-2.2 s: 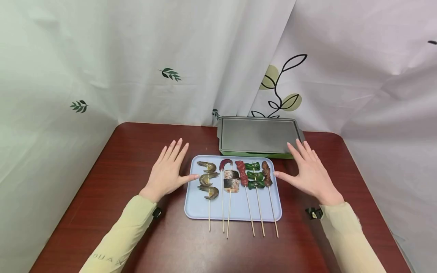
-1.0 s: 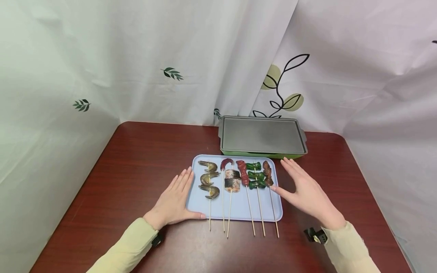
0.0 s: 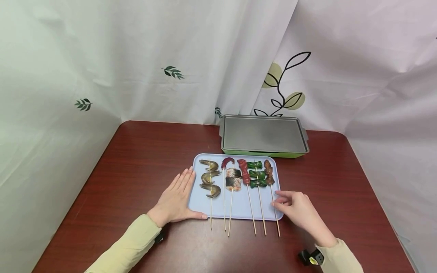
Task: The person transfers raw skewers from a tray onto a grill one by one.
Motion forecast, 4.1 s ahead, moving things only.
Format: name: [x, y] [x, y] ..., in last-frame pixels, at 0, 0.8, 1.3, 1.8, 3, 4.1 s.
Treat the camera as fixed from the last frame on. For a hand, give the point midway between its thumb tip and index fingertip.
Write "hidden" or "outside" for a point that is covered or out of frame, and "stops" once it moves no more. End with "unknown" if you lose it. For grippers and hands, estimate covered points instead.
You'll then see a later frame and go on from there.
brown meat skewer: [270, 180] [269, 178] [276, 173] [276, 167] [297, 135] [297, 135]
right hand: [272, 201] [275, 205] [284, 202] [287, 197] [302, 155] [294, 160]

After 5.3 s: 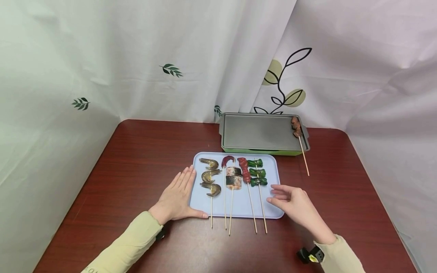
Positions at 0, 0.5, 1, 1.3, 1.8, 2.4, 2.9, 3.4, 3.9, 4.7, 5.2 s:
green pepper skewer: [258, 178] [258, 178] [258, 178] [258, 178] [262, 176] [278, 160] [293, 131] [286, 126] [285, 131] stops
right hand: [268, 194] [261, 201] [260, 203] [260, 203] [265, 201] [280, 188] [295, 158] [291, 146] stops

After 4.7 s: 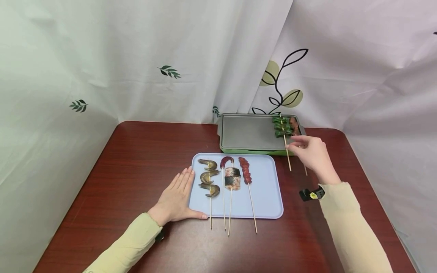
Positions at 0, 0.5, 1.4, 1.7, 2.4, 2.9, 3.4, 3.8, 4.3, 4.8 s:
red meat skewer: [247, 178] [247, 178] [247, 178] [247, 178] [247, 177] [248, 177] [248, 177] [249, 176] [251, 172] [271, 137]
right hand: [288, 142] [287, 145] [268, 175] [258, 188] [249, 200] [250, 201] [252, 201] [254, 201] [258, 198] [273, 165]

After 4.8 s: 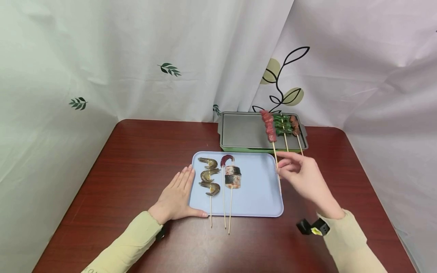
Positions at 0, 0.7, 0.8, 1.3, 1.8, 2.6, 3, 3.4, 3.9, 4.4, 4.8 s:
red meat skewer: [272, 136] [271, 127] stops
right hand: [274, 163] [274, 144] [274, 145] [276, 147] [277, 141] [255, 172] [244, 187] [236, 197] [231, 202] [230, 203] [233, 203]

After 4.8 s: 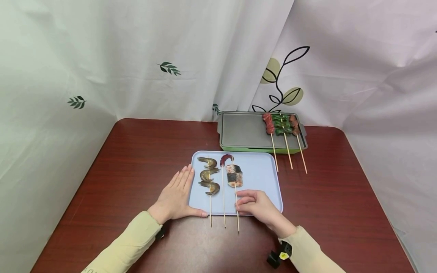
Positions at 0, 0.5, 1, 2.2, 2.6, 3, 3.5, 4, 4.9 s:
fish slice skewer: [235, 180] [238, 180] [239, 178] [256, 133] [260, 122] [259, 130] stops
right hand: [233, 203] [237, 202] [241, 202] [256, 160] [260, 143] [259, 146] [259, 148] [260, 147] [257, 151]

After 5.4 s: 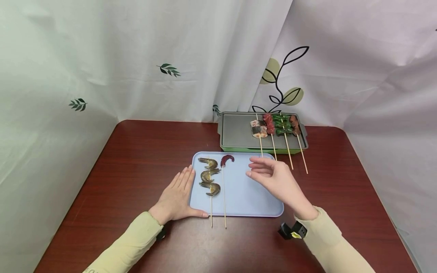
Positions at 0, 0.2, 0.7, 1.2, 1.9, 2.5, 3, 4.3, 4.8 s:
dark red tentacle skewer: [223, 162] [223, 162] [223, 162] [223, 162] [223, 162] [223, 162] [223, 161] [223, 143] [240, 118]
right hand: [246, 168] [241, 175] [228, 190] [221, 199] [221, 202] [221, 201] [223, 201] [232, 192] [244, 164]

